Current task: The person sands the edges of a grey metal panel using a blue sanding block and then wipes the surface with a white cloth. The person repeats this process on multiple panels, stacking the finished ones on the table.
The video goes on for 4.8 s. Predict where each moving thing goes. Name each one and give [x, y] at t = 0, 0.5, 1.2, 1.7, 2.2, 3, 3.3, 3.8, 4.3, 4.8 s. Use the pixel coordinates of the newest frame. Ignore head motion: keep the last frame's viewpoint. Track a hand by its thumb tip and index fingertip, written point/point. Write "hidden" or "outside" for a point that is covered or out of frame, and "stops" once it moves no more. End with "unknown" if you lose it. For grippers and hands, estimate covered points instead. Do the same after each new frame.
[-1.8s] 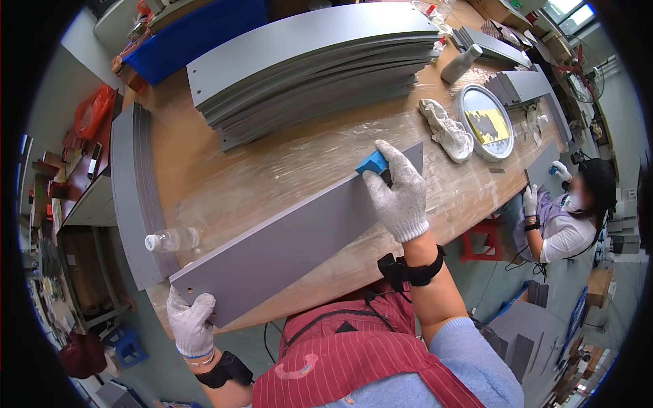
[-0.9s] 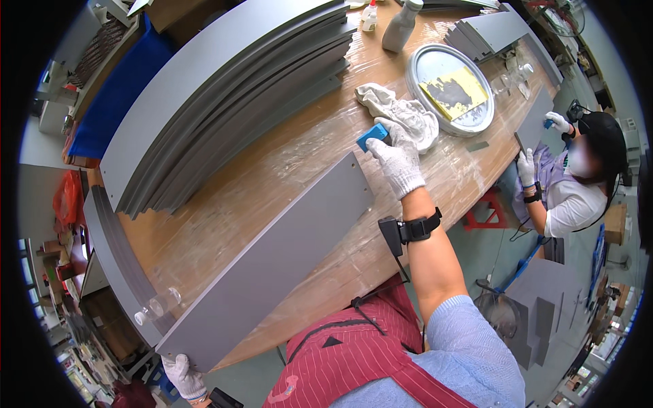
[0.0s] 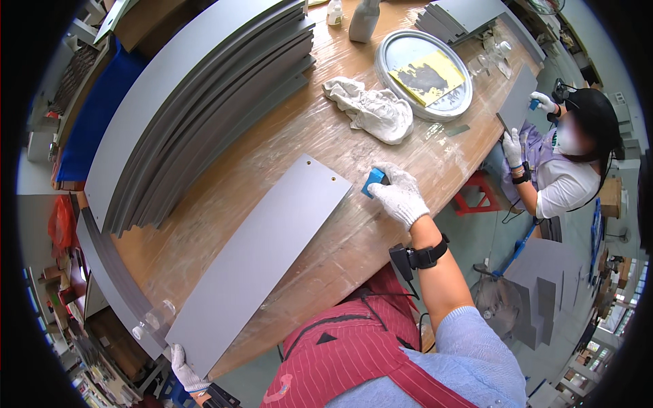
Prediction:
grey metal panel: [257, 258] [258, 254] [233, 293] [201, 340] [186, 388] [183, 398] [175, 404] [171, 383] [176, 361] [194, 384]
blue sanding block: [373, 182] [341, 199] [249, 323] outside [211, 395] outside outside [205, 363] [191, 356] [136, 396]
left hand: [177, 345]/[177, 333] [179, 342]/[184, 332] [179, 350]/[177, 332] [177, 362]/[169, 341] [192, 396]/[184, 398] [197, 402]/[183, 400] [186, 402]/[173, 401] [174, 381]/[159, 382] [172, 374]/[153, 339] [197, 395]/[172, 361]
right hand: [371, 184]/[375, 165] [338, 207]/[346, 185] [253, 326]/[240, 312] outside [224, 407]/[180, 372] outside outside [207, 380]/[187, 334] [194, 370]/[171, 327] [145, 396]/[113, 386]

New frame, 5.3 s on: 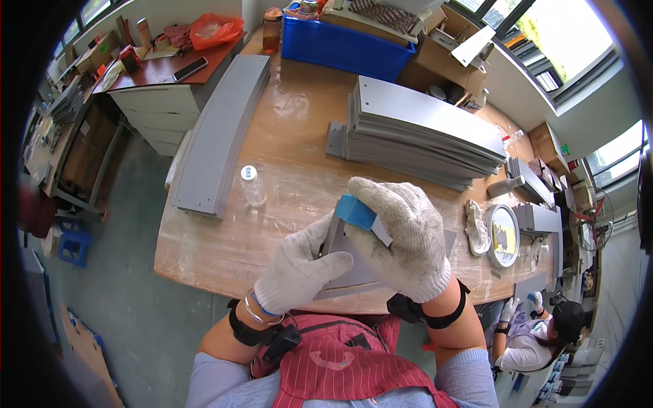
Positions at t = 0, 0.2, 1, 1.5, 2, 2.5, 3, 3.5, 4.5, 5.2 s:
grey metal panel: [357, 273] [360, 260] [367, 244] [360, 255] [363, 255] [364, 254] [398, 245] [341, 253] [318, 265] [315, 264]
blue sanding block: [356, 212] [353, 192] [391, 211] [368, 207] [379, 212] [411, 224] [395, 219] [438, 225] [441, 227] [464, 265]
left hand: [350, 259]/[348, 215] [329, 229]/[343, 208] [340, 235]/[340, 210] [339, 257]/[336, 223] [338, 254]/[334, 224] [288, 255]/[283, 223] [266, 246]/[260, 214] [235, 240]/[225, 206] [225, 237]/[218, 235] [225, 241]/[224, 249]
right hand: [357, 225]/[357, 182] [351, 213]/[351, 171] [380, 228]/[397, 187] [361, 220]/[373, 186] [367, 224]/[382, 192] [406, 230]/[419, 212] [392, 227]/[406, 205] [438, 230]/[446, 218] [443, 230]/[443, 221] [460, 269]/[468, 258]

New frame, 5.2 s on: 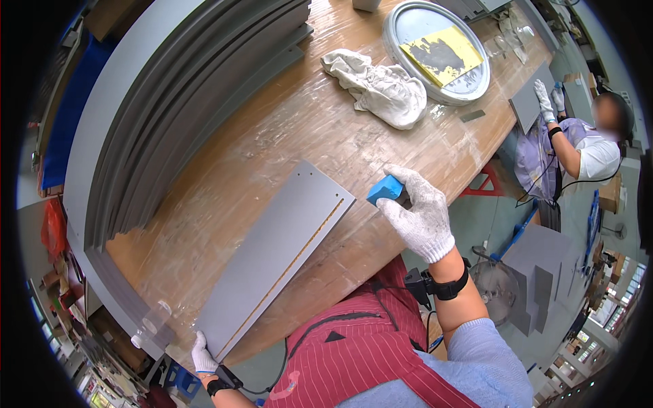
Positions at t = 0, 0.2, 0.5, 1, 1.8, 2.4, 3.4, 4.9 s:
grey metal panel: [270, 253] [270, 252] [275, 248] [277, 253] [283, 250] [283, 248] [235, 330] [271, 250]
blue sanding block: [385, 190] [372, 187] [372, 194] [371, 201] [373, 197] [323, 256] [267, 356] [455, 127]
left hand: [196, 331]/[204, 328] [197, 330]/[206, 328] [197, 329]/[207, 328] [197, 329]/[206, 327] [200, 329]/[207, 327] [201, 326]/[209, 322] [202, 361]/[202, 343] [196, 342]/[193, 332]
right hand: [381, 205]/[386, 170] [372, 197]/[379, 166] [371, 200]/[380, 173] [365, 212]/[372, 188] [371, 210]/[372, 182] [323, 261]/[321, 247] [274, 349]/[267, 348] [445, 130]/[462, 111]

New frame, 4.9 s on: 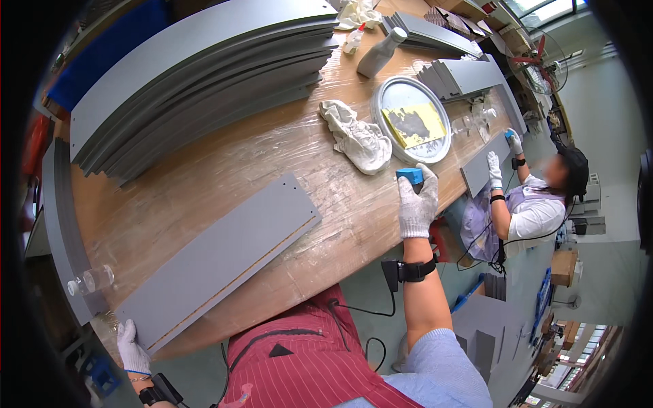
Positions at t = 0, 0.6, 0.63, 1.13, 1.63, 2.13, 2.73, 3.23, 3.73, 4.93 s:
grey metal panel: [225, 258] [230, 268] [232, 269] [250, 238] [244, 271] [226, 276] [196, 274] [176, 293] [212, 285] [264, 262]
blue sanding block: [410, 176] [413, 137] stops
white cloth: [357, 138] [357, 138] [343, 125] [229, 249] [349, 176] [270, 221] [132, 304] [171, 287] [194, 260] [138, 311]
left hand: [128, 321]/[127, 312] [127, 317]/[134, 314] [128, 315]/[135, 313] [133, 310]/[136, 310] [132, 315]/[132, 316] [130, 324]/[146, 312] [138, 326]/[147, 305] [135, 326]/[159, 300] [131, 328]/[151, 309] [131, 317]/[144, 323]
right hand: [402, 178]/[419, 166] [363, 144]/[363, 120] [353, 147]/[350, 123] [210, 278]/[204, 267] [352, 152]/[356, 149] [289, 213]/[289, 181] [152, 322]/[140, 302] [174, 271]/[167, 258] [207, 254]/[198, 231] [147, 325]/[134, 313]

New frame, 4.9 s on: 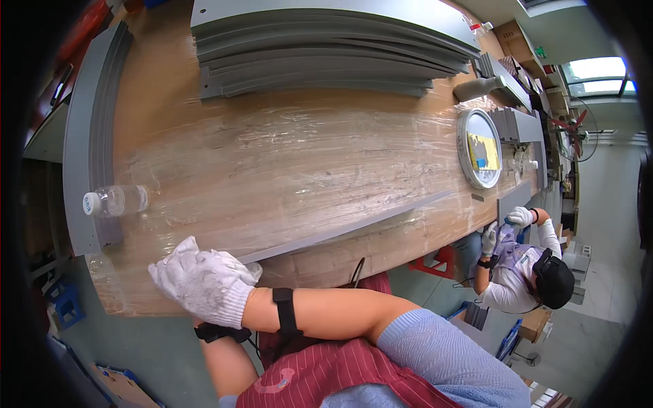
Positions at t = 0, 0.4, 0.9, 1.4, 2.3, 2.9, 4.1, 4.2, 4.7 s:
grey metal panel: [342, 231] [300, 238] [324, 203] [326, 206] [305, 234] [48, 150] [66, 147] [66, 147] [75, 142]
white cloth: [184, 260] [336, 210] [408, 176] [336, 230] [440, 142] [437, 151] stops
left hand: [153, 263]/[173, 274] [143, 269]/[163, 280] [166, 248]/[158, 243] [193, 291]/[188, 285] [196, 317]/[150, 281] [53, 281]/[43, 236] [76, 213]/[72, 195] [77, 219]/[71, 202] [91, 236]/[88, 226]
right hand: [183, 278]/[170, 260] [342, 236]/[339, 209] [415, 153]/[414, 143] [350, 245]/[342, 239] [426, 169]/[426, 169] [317, 181]/[289, 161] [96, 234]/[120, 216] [103, 237]/[127, 216] [118, 257]/[136, 223]

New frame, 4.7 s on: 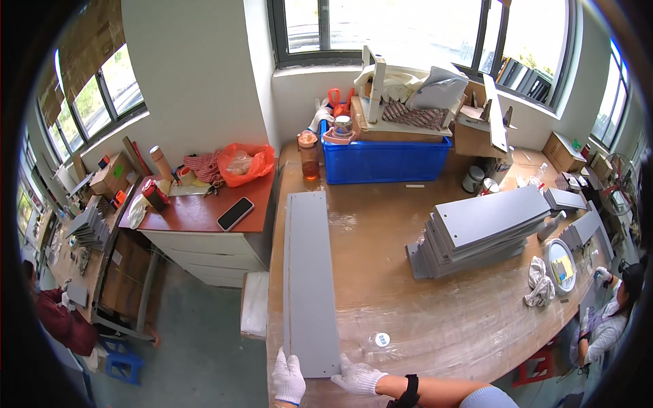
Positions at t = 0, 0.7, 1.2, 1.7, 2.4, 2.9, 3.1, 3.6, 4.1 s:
white cloth: [538, 283] [538, 283] [538, 283] [538, 283] [538, 283] [528, 287] [552, 293] [540, 352] [524, 345]
grey metal panel: [495, 213] [495, 213] [506, 206] [507, 218] [482, 315] [469, 345] stops
clear plastic bottle with white cap: [379, 345] [379, 345] [379, 345] [379, 345] [379, 345] [379, 345] [379, 345] [440, 330] [523, 345]
left hand: [295, 356]/[283, 347] [368, 366]/[352, 342] [464, 213]/[446, 196] [462, 255]/[447, 237] [412, 358]/[409, 362] [398, 363]/[376, 369] [370, 352]/[336, 351] [437, 345]/[420, 332] [504, 354]/[499, 355]
right hand: [333, 376]/[347, 354] [419, 355]/[411, 360] [513, 324]/[505, 328] [520, 276]/[504, 277] [511, 325]/[504, 328] [534, 295]/[535, 285] [561, 291]/[562, 285] [542, 337]/[542, 337] [531, 332]/[534, 331]

